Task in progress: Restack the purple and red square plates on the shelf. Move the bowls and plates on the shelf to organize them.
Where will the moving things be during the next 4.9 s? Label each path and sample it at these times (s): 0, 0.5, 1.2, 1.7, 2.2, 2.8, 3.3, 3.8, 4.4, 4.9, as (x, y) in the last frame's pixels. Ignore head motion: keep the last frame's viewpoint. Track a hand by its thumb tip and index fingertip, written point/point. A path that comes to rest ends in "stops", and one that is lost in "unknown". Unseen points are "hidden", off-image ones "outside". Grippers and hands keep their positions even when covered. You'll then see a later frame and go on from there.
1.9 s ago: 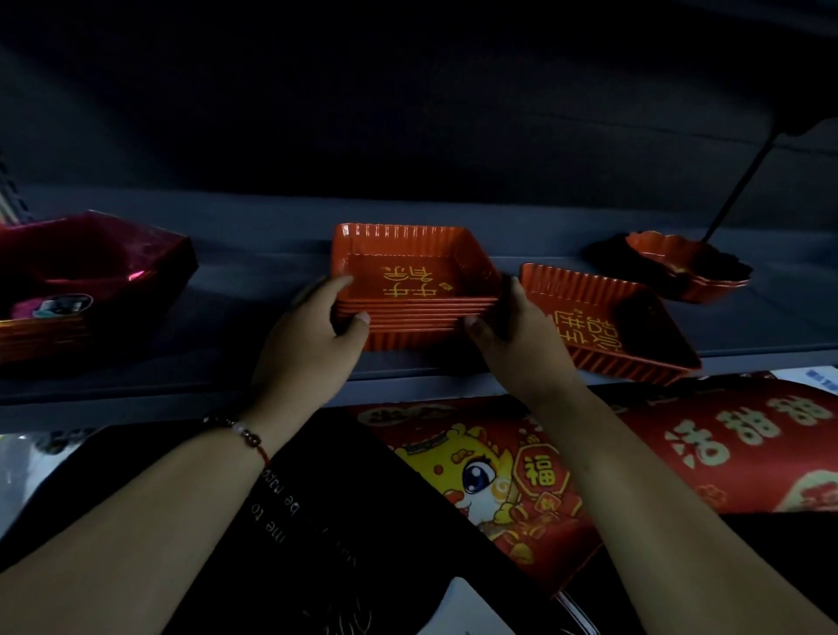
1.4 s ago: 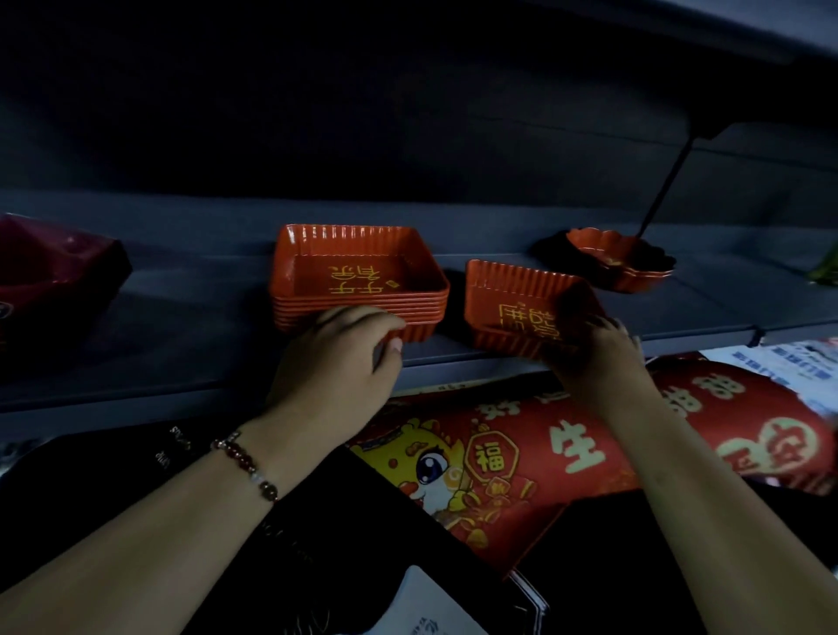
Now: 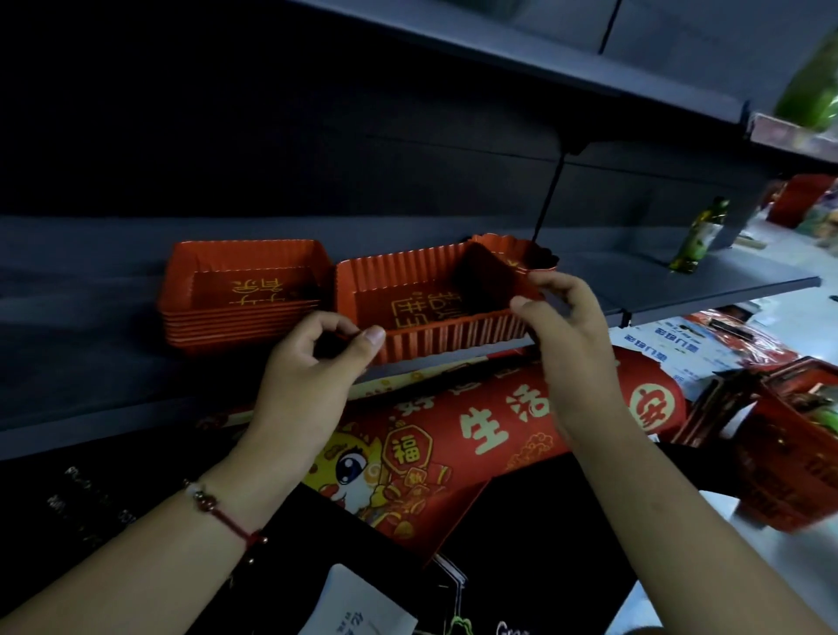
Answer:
stack of red square plates: (245, 299) (245, 299) (245, 299) (258, 322) (251, 276) stops
single red square plate: (436, 304) (335, 269) (260, 270) (263, 278) (256, 269) stops
left hand: (384, 325)/(368, 336) (278, 296)/(260, 297) (188, 290)/(167, 250) (208, 316)/(189, 280) (159, 379)/(137, 299) unknown
right hand: (512, 299)/(523, 276) (427, 267)/(423, 252) (319, 261)/(311, 260) (320, 286)/(316, 279) (280, 344)/(278, 297) unknown

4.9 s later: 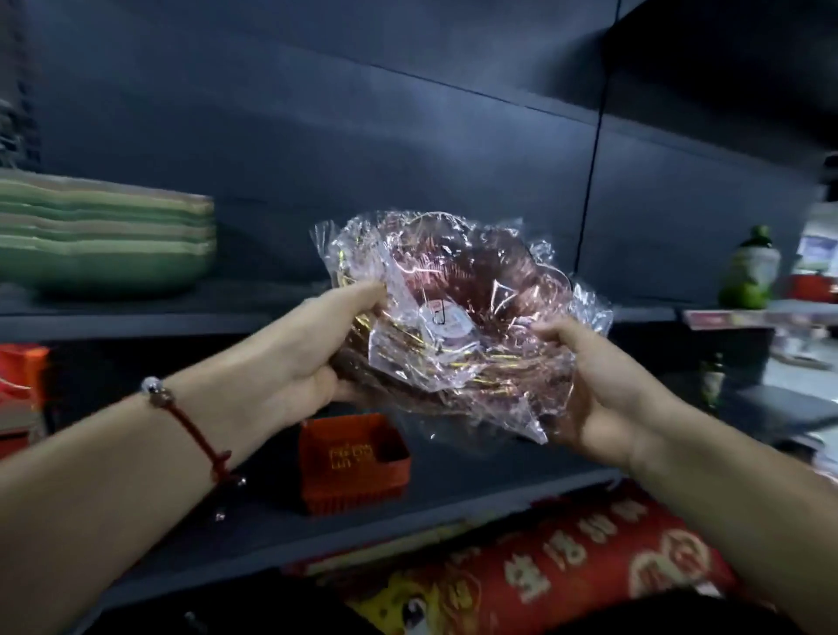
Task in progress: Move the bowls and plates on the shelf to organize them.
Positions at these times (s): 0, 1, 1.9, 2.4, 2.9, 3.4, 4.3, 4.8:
stack of red square plates: (354, 471) (354, 471) (354, 471) (346, 482) (341, 512) (347, 489) (316, 278) (313, 270)
single red square plate: (354, 449) (354, 449) (354, 449) (344, 465) (341, 483) (342, 441) (314, 244) (309, 243)
plastic-wrapped pink bowls: (458, 321) (501, 442) (473, 426) stops
left hand: (390, 292)/(407, 307) (475, 446)/(473, 455) (362, 492)/(351, 451) (316, 470)/(304, 471) (303, 514)/(311, 517) (314, 497)/(294, 468) (291, 262)/(250, 223) (293, 260)/(277, 219)
right hand: (521, 330)/(505, 342) (532, 435)/(517, 450) (404, 492)/(394, 441) (378, 459)/(388, 455) (390, 491)/(373, 495) (409, 481)/(398, 486) (337, 267)/(362, 228) (330, 279)/(337, 230)

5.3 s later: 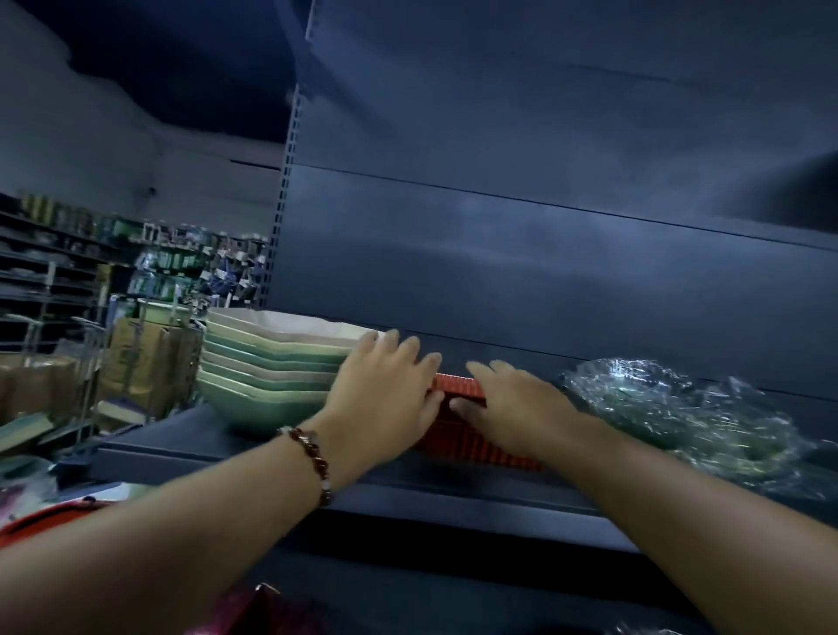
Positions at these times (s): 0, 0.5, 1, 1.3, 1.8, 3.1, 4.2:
stack of red square plates: (458, 426) (486, 428) stops
single red square plate: (456, 386) hidden hidden hidden (491, 400) stops
stack of green and beige bowls: (281, 373) (302, 376) (298, 384) (282, 419) outside outside outside
left hand: (446, 387)/(433, 350) (233, 310)/(234, 364) (211, 335)/(225, 361) (154, 338)/(191, 377) outside outside outside
right hand: (449, 395)/(468, 357) (357, 307)/(342, 362) (351, 358)/(334, 366) (365, 377)/(355, 381) outside outside outside

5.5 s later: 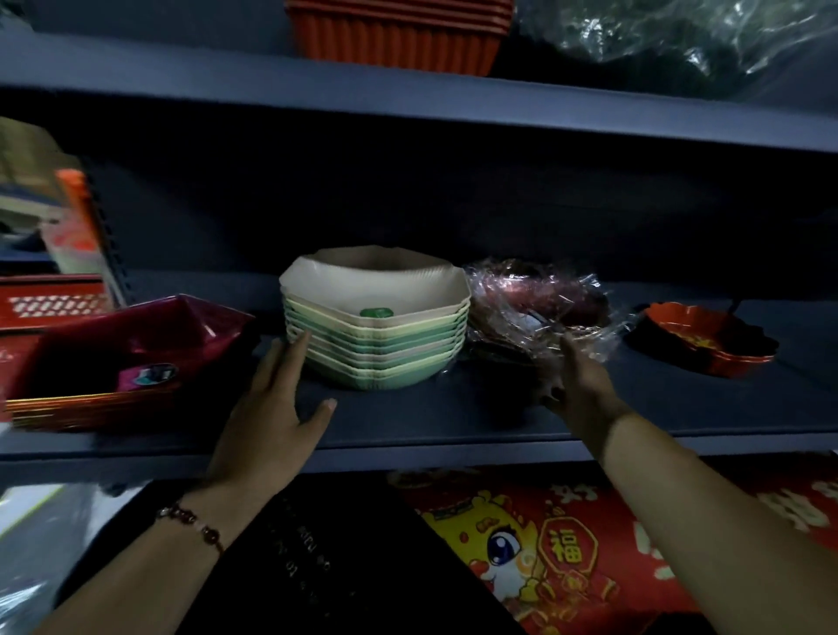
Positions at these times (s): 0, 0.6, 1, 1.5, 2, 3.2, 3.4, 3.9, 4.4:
stack of red square plates: (399, 33) (399, 33) (399, 33) (399, 33) (399, 33) (399, 33) (399, 33) (399, 33) (432, 23)
plastic-wrapped pink bowls: (540, 314) (530, 323) (530, 323) (530, 323) (546, 314) (512, 315) (516, 315) stops
stack of purple plates: (131, 364) (149, 363) (219, 331) (209, 317) (211, 308) stops
red scalloped dishes: (704, 338) (704, 338) (704, 338) (704, 338) (704, 338) (645, 333) (658, 333) (642, 326) (642, 326)
plastic-wrapped green bowls: (681, 37) (681, 37) (681, 37) (681, 37) (681, 37) (681, 37) (681, 37) (681, 37) (656, 17)
left hand: (334, 392)/(307, 322) (118, 427)/(60, 402) (186, 376)/(146, 355) (254, 380)/(232, 313) (591, 372)/(604, 306) (570, 368)/(584, 330) (590, 379)/(579, 334) (618, 50)/outside outside
right hand: (559, 329)/(540, 336) (329, 397)/(341, 317) (347, 398)/(351, 326) (360, 406)/(355, 329) (682, 406)/(699, 346) (641, 363)/(657, 331) (647, 371)/(665, 320) (810, 99)/outside outside

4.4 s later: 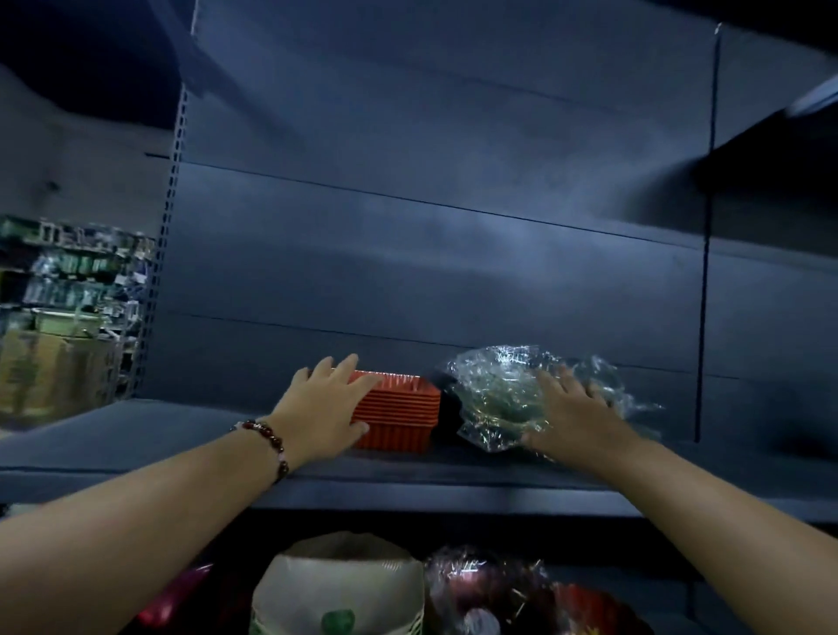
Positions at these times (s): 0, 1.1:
stack of red square plates: (393, 414) (369, 408)
single red square plate: (393, 384) (369, 379)
plastic-wrapped green bowls: (530, 399) (489, 395)
left hand: (370, 422)/(378, 367) (351, 410)/(357, 369)
right hand: (519, 436)/(536, 360) (498, 437)/(518, 374)

